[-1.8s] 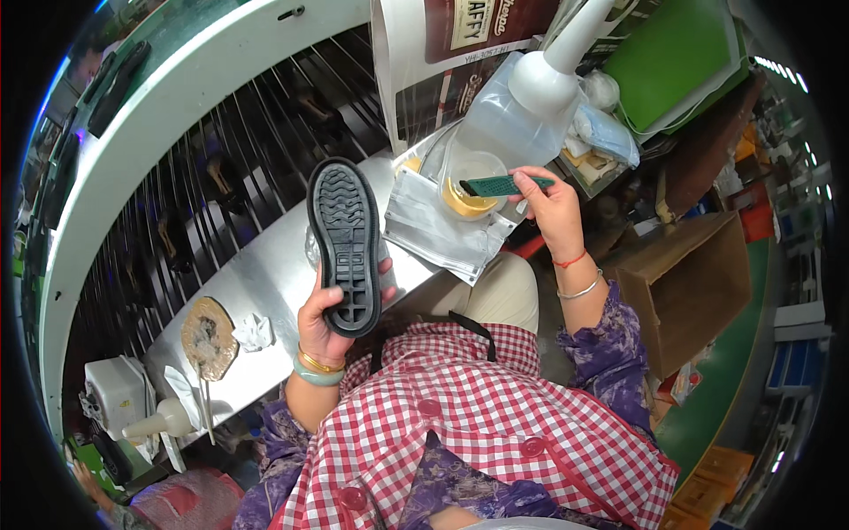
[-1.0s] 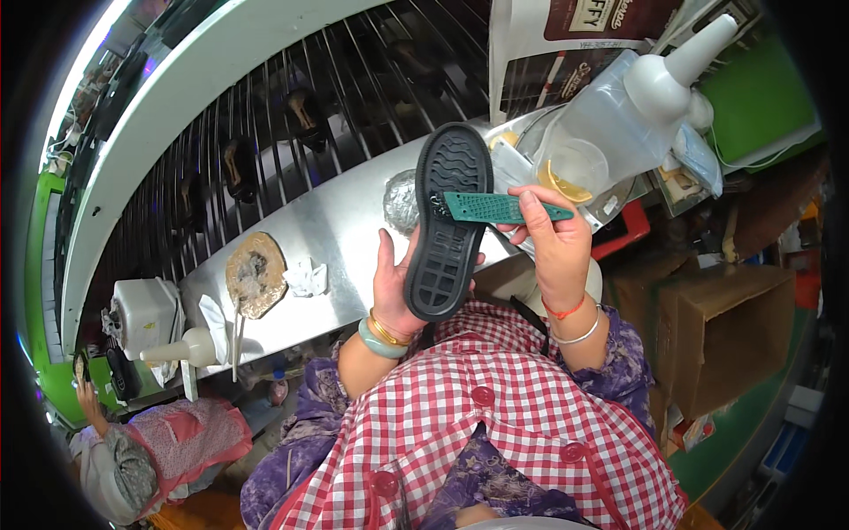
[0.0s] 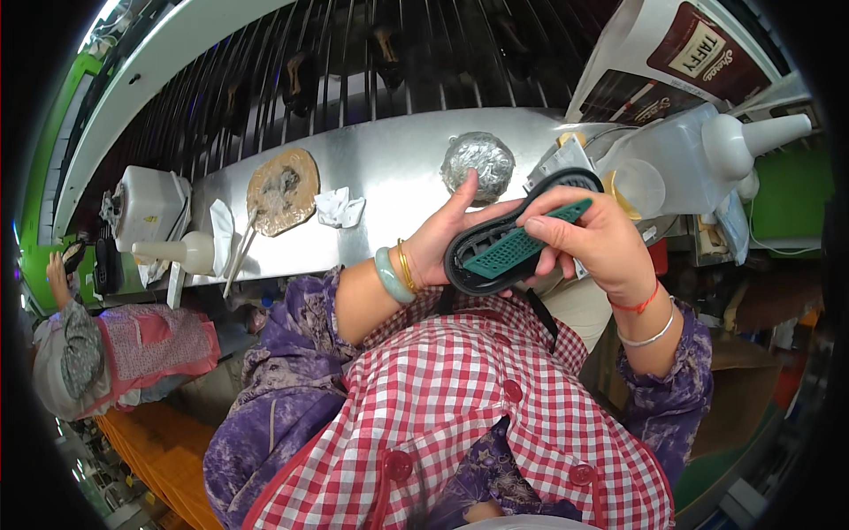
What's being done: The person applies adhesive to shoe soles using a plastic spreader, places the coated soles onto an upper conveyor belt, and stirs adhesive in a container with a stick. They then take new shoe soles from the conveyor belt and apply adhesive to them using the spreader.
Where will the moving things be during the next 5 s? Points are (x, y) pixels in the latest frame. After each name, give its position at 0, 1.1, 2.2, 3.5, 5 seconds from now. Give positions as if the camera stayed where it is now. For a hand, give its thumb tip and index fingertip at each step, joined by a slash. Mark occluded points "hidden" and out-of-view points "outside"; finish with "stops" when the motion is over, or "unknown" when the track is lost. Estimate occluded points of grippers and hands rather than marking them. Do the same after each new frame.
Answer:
green plastic adhesive spreader brush: (523, 241) (665, 207) (556, 186) (426, 191) (563, 198)
black rubber shoe sole: (515, 235) (461, 172) (496, 191) (424, 196) (420, 136)
left hand: (460, 165)/(529, 202) (379, 170)/(443, 166) (437, 209)/(495, 209) (379, 151)/(422, 178) (477, 230)/(428, 122)
right hand: (533, 219)/(522, 221) (686, 208)/(678, 200) (587, 188)/(568, 172) (429, 175)/(423, 179) (572, 189)/(565, 186)

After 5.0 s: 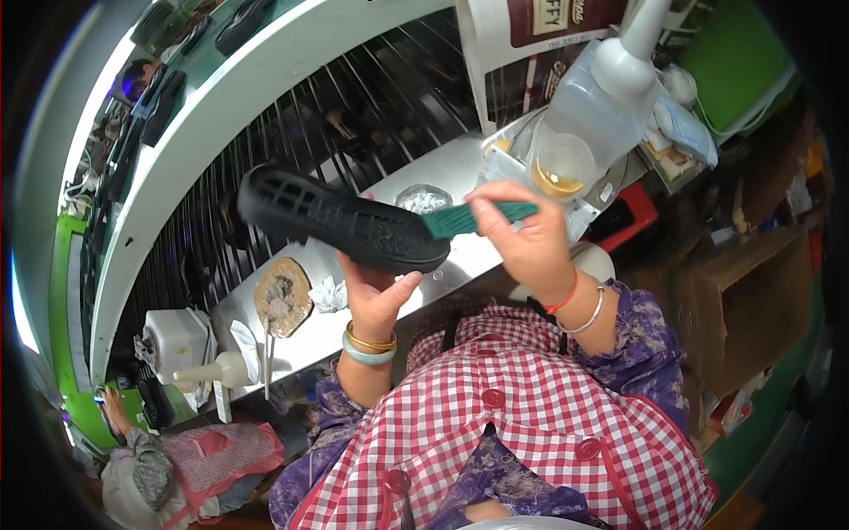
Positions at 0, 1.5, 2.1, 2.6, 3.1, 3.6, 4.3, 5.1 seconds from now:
green plastic adhesive spreader brush: (475, 217) (388, 212) (462, 193) (457, 178) (483, 198) (500, 250) (484, 186) (628, 201)
black rubber shoe sole: (345, 223) (391, 264) (391, 263) (431, 262) (451, 260) (450, 254) (449, 255) outside
left hand: (421, 276)/(348, 208) (340, 268)/(390, 247) (335, 268)/(400, 250) (397, 283)/(438, 252) (446, 302)/(434, 242) (440, 288)/(430, 235) (449, 303)/(436, 249) outside
right hand: (479, 205)/(472, 206) (400, 207)/(390, 201) (470, 190)/(463, 183) (467, 164)/(460, 163) (485, 187)/(480, 190) (505, 237)/(501, 239) (495, 189)/(492, 178) (637, 224)/(638, 206)

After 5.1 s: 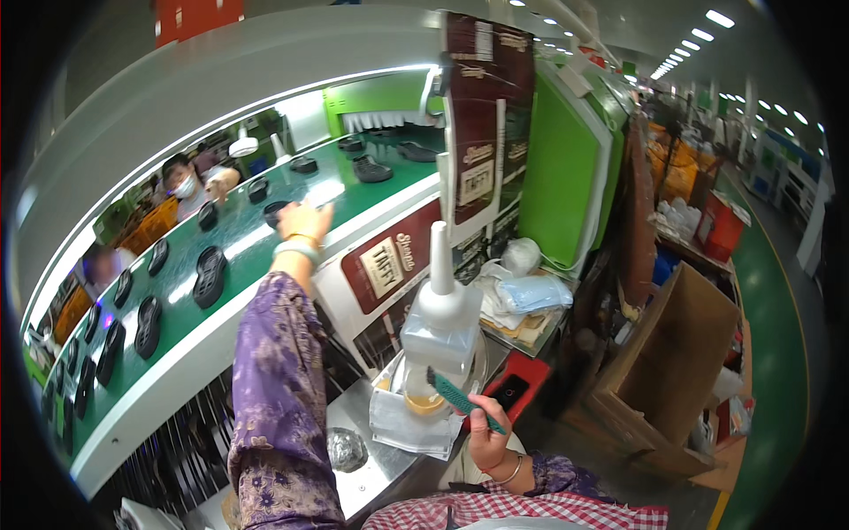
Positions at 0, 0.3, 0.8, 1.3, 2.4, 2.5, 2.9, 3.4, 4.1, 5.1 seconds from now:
green plastic adhesive spreader brush: (460, 399) (450, 403) (453, 401) (436, 385) (445, 390) (428, 406) (373, 450) (375, 489) (356, 496) (440, 387)
black rubber shoe sole: (280, 212) (275, 216) (270, 187) (270, 420) (352, 461) (356, 462) (356, 462) (349, 460) (372, 503) (335, 466)
left hand: (327, 208)/(307, 202) (296, 216)/(271, 211) (241, 206)/(252, 199) (289, 478)/(276, 438) (316, 473)/(346, 453) (318, 475)/(350, 455) (315, 477)/(355, 453) (316, 471)/(353, 449) (329, 465)/(390, 477) (297, 485)/(329, 468)
right hand: (474, 410)/(470, 398) (462, 412)/(459, 397) (463, 410)/(462, 396) (447, 383)/(445, 375) (458, 375)/(453, 378) (445, 388)/(437, 391) (382, 439)/(377, 439) (382, 479)/(376, 477) (350, 486)/(355, 489) (446, 375)/(443, 373)

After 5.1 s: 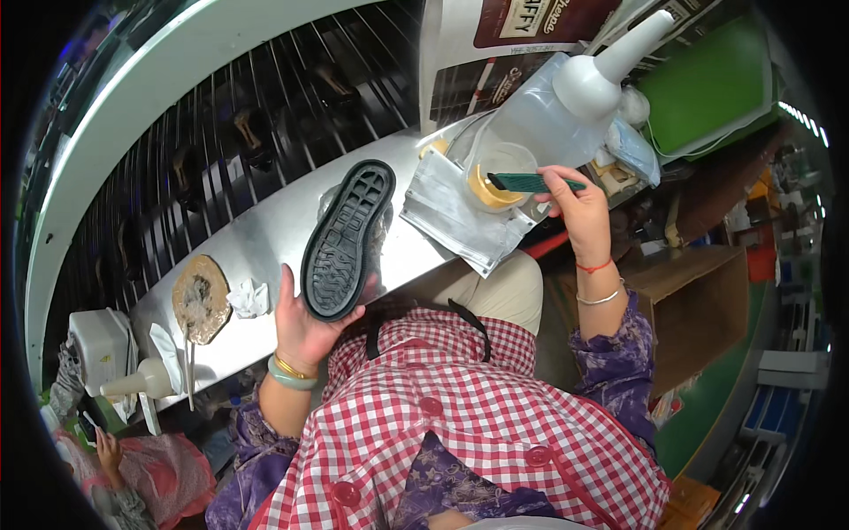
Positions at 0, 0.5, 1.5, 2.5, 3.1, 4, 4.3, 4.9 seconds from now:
green plastic adhesive spreader brush: (532, 183) (472, 207) (386, 291) (416, 291) (446, 200) (424, 234) (461, 213) (315, 245)
black rubber shoe sole: (348, 240) (371, 231) (373, 229) (406, 296) (350, 252) (301, 278) (316, 215) (340, 269)
left hand: (280, 259)/(334, 240) (314, 256)/(368, 239) (309, 256)/(362, 236) (342, 254)/(392, 281) (304, 258)/(362, 233) (369, 285)/(353, 228) (373, 294)/(329, 229) (282, 264)/(347, 251)
right hand: (551, 172)/(542, 168) (519, 186)/(495, 184) (406, 282)/(389, 276) (421, 268)/(416, 275) (474, 184)/(458, 176) (438, 214)/(429, 216) (485, 193)/(473, 195) (331, 245)/(317, 233)

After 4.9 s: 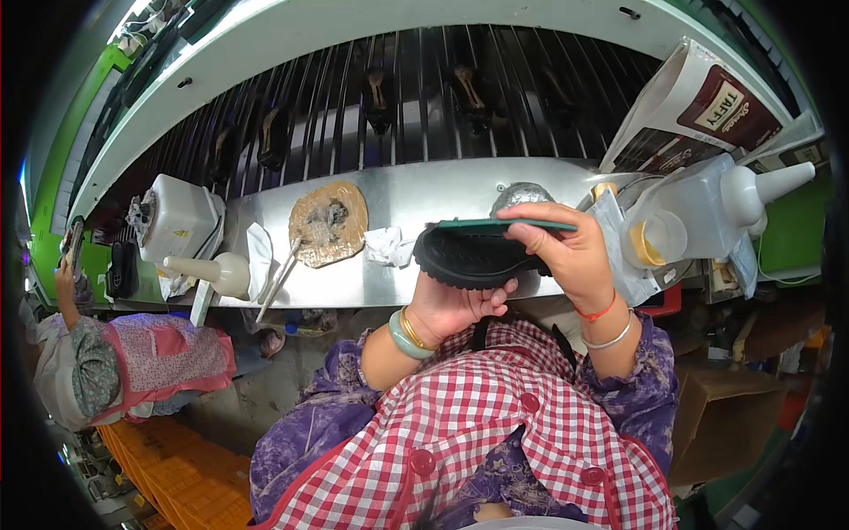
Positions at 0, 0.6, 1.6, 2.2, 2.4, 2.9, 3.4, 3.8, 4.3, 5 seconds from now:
green plastic adhesive spreader brush: (499, 225) (537, 211) (582, 217) (577, 268) (579, 274) (683, 305) (671, 298) (680, 275) (658, 245) (650, 255)
black rubber shoe sole: (483, 254) (466, 243) (523, 262) (525, 262) (526, 254) (691, 126) (716, 19) (716, 19) hidden hidden
black rubber shoe sole: hidden hidden hidden hidden hidden outside outside outside (529, 217) (533, 246)
left hand: (436, 227)/(507, 243) (407, 216)/(484, 228) (510, 303)/(516, 247) (520, 306)/(520, 249) (523, 292)/(521, 240) (709, 129)/(728, 128) outside outside (499, 272)/(516, 223) (499, 248)/(525, 232)
right hand: (514, 232)/(505, 216) (547, 207)/(538, 194) (593, 209)/(588, 207) (585, 259)/(583, 260) (587, 269)/(587, 269) (701, 320)/(696, 305) (687, 311)/(680, 298) (697, 284)/(693, 276) (670, 241)/(664, 238) (676, 258)/(663, 254)

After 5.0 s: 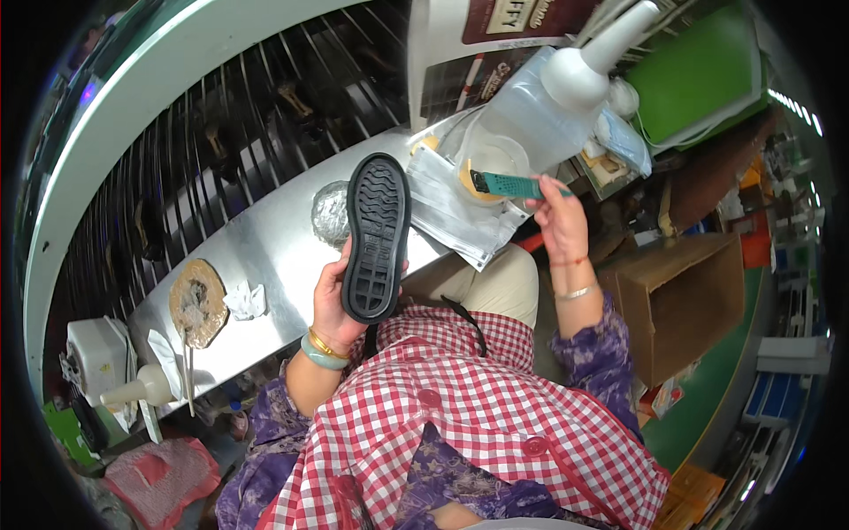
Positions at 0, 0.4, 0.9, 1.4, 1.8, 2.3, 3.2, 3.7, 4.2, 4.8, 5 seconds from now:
green plastic adhesive spreader brush: (516, 187) (427, 217) (405, 287) (387, 298) (420, 289) (536, 168) (433, 205) (391, 291) (363, 298) (423, 247) (397, 219)
black rubber shoe sole: (375, 238) (384, 237) (372, 233) (385, 317) (388, 318) (302, 204) (372, 235) (361, 239) (353, 305) (353, 307) (338, 273)
left hand: (348, 255)/(372, 225) (321, 248)/(378, 226) (312, 243)/(372, 217) (342, 244)/(426, 269) (337, 244)/(411, 282) (279, 246)/(298, 202) (324, 255)/(385, 237) (310, 254)/(366, 236) (334, 250)/(402, 271) (336, 243)/(403, 283) (317, 228)/(385, 243)
right hand: (546, 177)/(531, 178) (453, 200)/(437, 198) (425, 271)/(411, 266) (382, 275)/(381, 281) (418, 265)/(416, 272) (566, 155)/(552, 153) (467, 190)/(446, 182) (413, 277)/(395, 270) (366, 269)/(360, 280) (425, 214)/(424, 224) (407, 190)/(399, 194)

